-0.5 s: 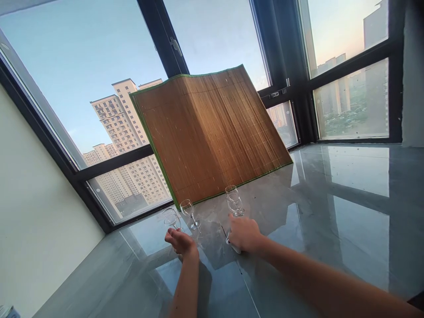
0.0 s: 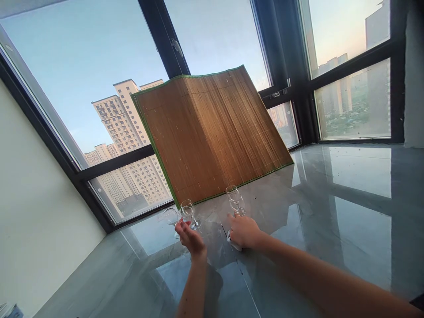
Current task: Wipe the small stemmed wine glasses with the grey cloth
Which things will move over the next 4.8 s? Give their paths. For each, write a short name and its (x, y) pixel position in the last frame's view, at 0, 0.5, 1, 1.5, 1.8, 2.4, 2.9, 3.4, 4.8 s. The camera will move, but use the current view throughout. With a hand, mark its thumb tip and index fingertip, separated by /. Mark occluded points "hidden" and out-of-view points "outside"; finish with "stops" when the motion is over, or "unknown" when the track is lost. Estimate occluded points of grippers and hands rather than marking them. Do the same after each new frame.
grey cloth: (233, 241) (234, 238) (234, 237) (234, 237) (234, 236) (221, 213) (224, 209) (213, 211) (216, 224)
small stemmed wine glass: (186, 219) (190, 218) (193, 219) (194, 219) (194, 218) (203, 218) (208, 219) (203, 219) (204, 227)
left hand: (181, 223)/(184, 220) (184, 223)/(187, 219) (186, 222)/(191, 217) (187, 222)/(192, 217) (188, 221)/(193, 217) (205, 219)/(202, 214) (221, 222)/(215, 212) (212, 218)/(203, 212) (213, 221)/(216, 223)
right hand: (235, 232)/(229, 221) (235, 229)/(232, 224) (235, 227)/(232, 222) (235, 228)/(231, 220) (235, 226)/(230, 219) (224, 215)/(224, 191) (227, 212)/(224, 190) (224, 211)/(218, 196) (216, 222)/(209, 208)

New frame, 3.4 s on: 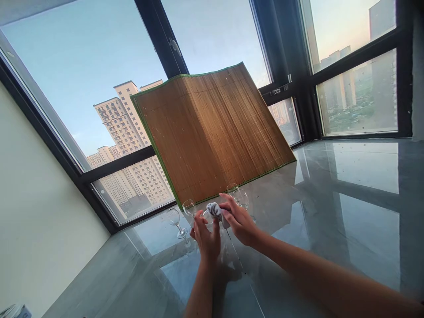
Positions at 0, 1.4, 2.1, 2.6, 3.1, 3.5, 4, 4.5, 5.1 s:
grey cloth: (215, 211) (218, 225) (218, 228) (216, 227) (216, 227) (218, 227) (220, 225) (220, 225) (219, 221)
small stemmed wine glass: (205, 219) (206, 227) (207, 230) (206, 230) (206, 230) (207, 230) (209, 228) (208, 228) (208, 225)
left hand: (213, 218)/(204, 212) (215, 221)/(218, 223) (202, 220)/(216, 221) (197, 218)/(216, 222) (198, 217)/(216, 221) (202, 220)/(212, 223) stops
right hand: (225, 211)/(219, 196) (218, 222)/(210, 209) (214, 229)/(210, 213) (215, 228)/(209, 212) (216, 226)/(210, 211) (218, 230)/(212, 213) (219, 226)/(212, 213) (220, 223)/(213, 213) (219, 219)/(216, 208)

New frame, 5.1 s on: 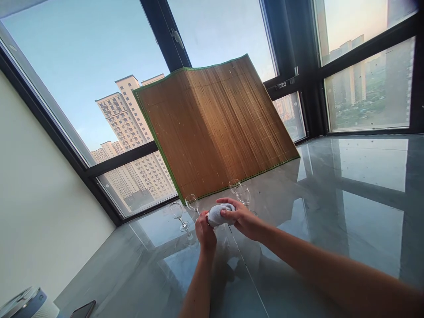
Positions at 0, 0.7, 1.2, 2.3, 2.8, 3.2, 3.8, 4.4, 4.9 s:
grey cloth: (221, 215) (225, 207) (225, 231) (227, 233) (226, 225) (223, 232) (224, 234) (221, 237) (221, 233)
small stemmed wine glass: (209, 218) (203, 217) (207, 212) (218, 207) (226, 198) stops
small stemmed wine glass: (193, 206) (193, 206) (193, 206) (193, 206) (193, 206) (194, 207) (201, 208) stops
left hand: (202, 213)/(214, 217) (190, 216)/(202, 212) (202, 208)/(206, 207) unknown
right hand: (221, 213)/(218, 202) (226, 210)/(225, 200) (227, 232)/(218, 218) (231, 236)/(227, 236) (229, 225)/(230, 223) (226, 233)/(222, 221) (230, 231)/(220, 216) (225, 243)/(214, 217) (229, 236)/(217, 216)

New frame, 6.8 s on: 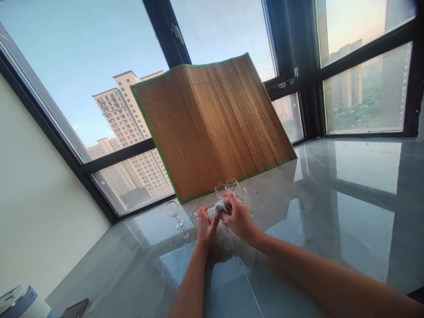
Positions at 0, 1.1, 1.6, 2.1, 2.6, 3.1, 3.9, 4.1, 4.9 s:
grey cloth: (219, 209) (214, 208) (217, 207) (218, 207) (219, 208) (220, 209) (219, 216) stops
right hand: (224, 211)/(221, 197) (220, 212)/(219, 200) (224, 211)/(219, 197) (225, 212)/(219, 195) (221, 214)/(220, 194) (220, 213)/(222, 190) (214, 219)/(216, 196) (211, 224)/(215, 197) (214, 223)/(214, 195)

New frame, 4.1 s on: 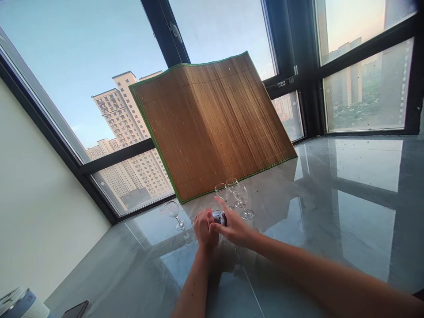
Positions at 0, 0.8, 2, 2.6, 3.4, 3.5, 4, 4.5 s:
grey cloth: (219, 218) (217, 218) (216, 205) (218, 214) (217, 220) (217, 228) (216, 246) (216, 240)
small stemmed wine glass: (209, 219) (208, 219) (207, 212) (192, 217) (208, 210) (210, 209) (211, 210) (219, 206)
left hand: (209, 212)/(216, 219) (203, 209)/(214, 218) (196, 210)/(204, 218) (192, 217)/(193, 214) unknown
right hand: (211, 225)/(215, 197) (214, 223)/(214, 195) (223, 210)/(218, 190) (225, 219)/(218, 199) (224, 222)/(212, 211) (222, 227)/(210, 217) (219, 241)/(205, 230) (220, 235)/(218, 230)

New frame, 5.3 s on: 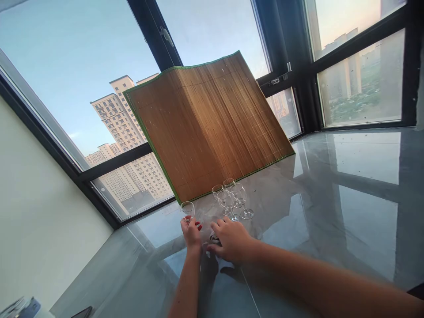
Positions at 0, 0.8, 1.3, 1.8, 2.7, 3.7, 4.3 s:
grey cloth: (215, 240) (212, 259) (212, 266) (210, 253) (216, 212) (218, 210) (219, 211)
small stemmed wine glass: (188, 214) (185, 217) (188, 217) (193, 216) (199, 219) stops
left hand: (194, 218)/(190, 217) (191, 222)/(187, 221) (193, 222)/(190, 220) (197, 222)/(195, 219) (208, 228)/(208, 219) (204, 225)/(202, 220) (204, 225)/(202, 220)
right hand: (210, 247)/(212, 230) (221, 276)/(194, 242) (223, 282)/(192, 248) (216, 261)/(197, 228) (219, 215)/(214, 196) (215, 214)/(218, 197) (215, 217)/(216, 197)

